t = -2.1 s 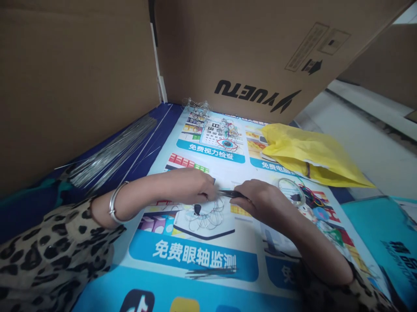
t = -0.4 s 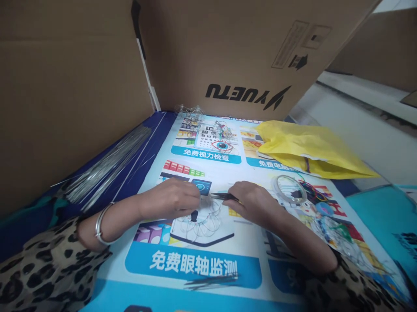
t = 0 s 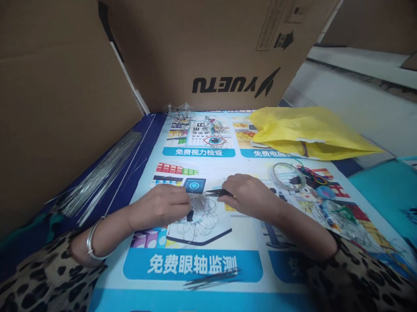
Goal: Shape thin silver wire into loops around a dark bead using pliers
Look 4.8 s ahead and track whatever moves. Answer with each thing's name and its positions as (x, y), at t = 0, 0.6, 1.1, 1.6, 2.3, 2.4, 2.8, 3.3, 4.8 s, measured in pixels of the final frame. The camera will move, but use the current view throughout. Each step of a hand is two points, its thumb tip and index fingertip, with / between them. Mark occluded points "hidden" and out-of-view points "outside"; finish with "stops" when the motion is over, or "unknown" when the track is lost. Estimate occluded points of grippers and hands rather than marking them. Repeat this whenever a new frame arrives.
looped silver wire ornament: (197, 218) (195, 219) (195, 218) (198, 214) (194, 214) (194, 213) (194, 211) stops
left hand: (189, 210)/(183, 214) (185, 206)/(187, 210) (193, 204)/(194, 207) (192, 199)/(197, 199) (186, 207)/(188, 210) (186, 207)/(187, 209) (184, 204)/(189, 204) stops

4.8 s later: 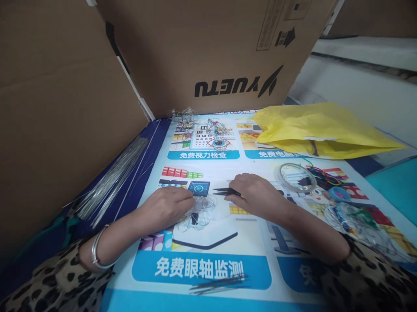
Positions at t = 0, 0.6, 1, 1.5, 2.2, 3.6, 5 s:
small dark pliers: (229, 192) (230, 192) (230, 192) (230, 192) (223, 199) (220, 201) (220, 202)
right hand: (227, 196)/(234, 194) (227, 196)/(234, 194) (227, 197)/(235, 194) (227, 197)/(234, 194) (222, 205)/(228, 201) stops

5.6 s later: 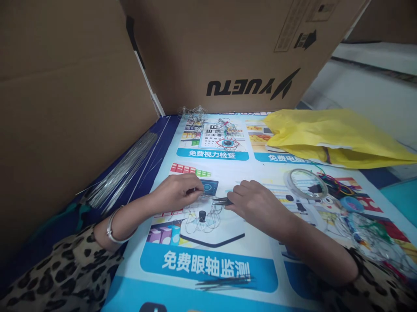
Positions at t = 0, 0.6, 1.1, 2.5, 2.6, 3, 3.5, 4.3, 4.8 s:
looped silver wire ornament: (205, 214) (205, 214) (205, 215) (204, 220) (204, 220) (204, 221) (206, 222) stops
left hand: (199, 192)/(202, 194) (201, 188)/(202, 191) (201, 188)/(202, 191) (203, 190)/(205, 194) (203, 190)/(205, 194) (205, 191)/(206, 196) (204, 193)/(206, 196) (207, 198)/(207, 200) (209, 201)/(209, 201)
right hand: (228, 207)/(234, 204) (228, 207)/(233, 204) (229, 207)/(234, 204) (230, 203)/(231, 209) (230, 202)/(230, 208) (227, 204)/(229, 208) (232, 208)/(242, 210) (231, 212)/(240, 212) (231, 214)/(240, 214)

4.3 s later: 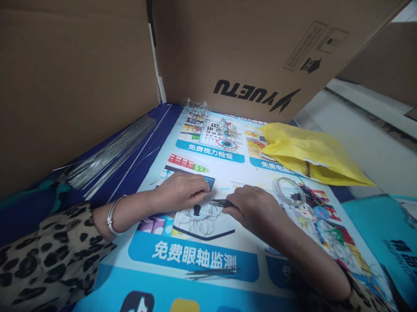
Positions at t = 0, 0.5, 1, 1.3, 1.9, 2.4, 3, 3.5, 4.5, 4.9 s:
small dark pliers: (226, 204) (225, 205) (225, 205) (232, 204) (222, 203) (220, 202) (218, 203) (224, 200) (221, 188) (222, 190)
right hand: (226, 208)/(233, 209) (225, 211)/(233, 211) (225, 211)/(233, 211) (233, 209)/(241, 211) (229, 206)/(231, 212) (230, 205)/(228, 209) (228, 205)/(224, 207) (228, 200)/(228, 204) (214, 195)/(224, 200) (216, 194)/(228, 200)

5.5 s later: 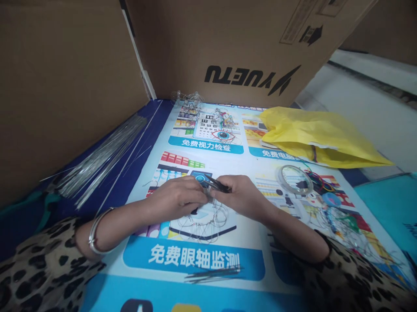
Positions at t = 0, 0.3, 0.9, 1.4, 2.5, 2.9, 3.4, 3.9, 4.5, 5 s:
small dark pliers: (220, 186) (219, 186) (220, 189) (222, 190) (217, 194) (218, 192) (220, 189) (219, 191) (220, 188) (218, 188)
left hand: (203, 201)/(207, 207) (202, 201)/(205, 206) (201, 198)/(202, 205) (200, 196)/(203, 205) (200, 197)/(205, 203) (199, 197)/(203, 204) (199, 197)/(203, 202) (199, 197)/(204, 201) (201, 196)/(201, 200) (206, 193)/(204, 195)
right hand: (213, 192)/(227, 197) (212, 191)/(226, 197) (214, 193)/(224, 199) (214, 194)/(223, 200) (216, 195)/(212, 196) (218, 195)/(216, 198) (213, 192)/(219, 197) (213, 195)/(213, 197) (209, 192)/(217, 196) (211, 191)/(221, 198)

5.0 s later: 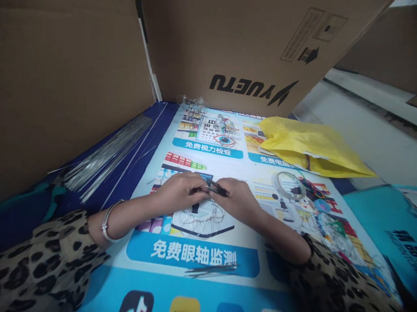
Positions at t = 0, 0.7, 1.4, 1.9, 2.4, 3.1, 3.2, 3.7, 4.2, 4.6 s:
small dark pliers: (219, 189) (244, 174) (228, 192) (221, 200) (222, 205) (223, 202) (223, 202) (222, 204) stops
left hand: (207, 193)/(205, 195) (204, 191)/(201, 194) (202, 191)/(204, 195) (200, 193)/(203, 197) (200, 193)/(201, 196) (203, 193)/(202, 196) (203, 193)/(202, 196) (201, 195)/(204, 197) (202, 196)/(204, 201) (203, 198)/(204, 204)
right hand: (212, 192)/(221, 199) (229, 177)/(226, 174) (226, 196)/(231, 192) (224, 200)/(226, 199) (228, 206)/(230, 207) (231, 200)/(231, 202) (231, 200)/(231, 203) (229, 202)/(231, 206) (230, 203)/(231, 208) (231, 204)/(231, 211)

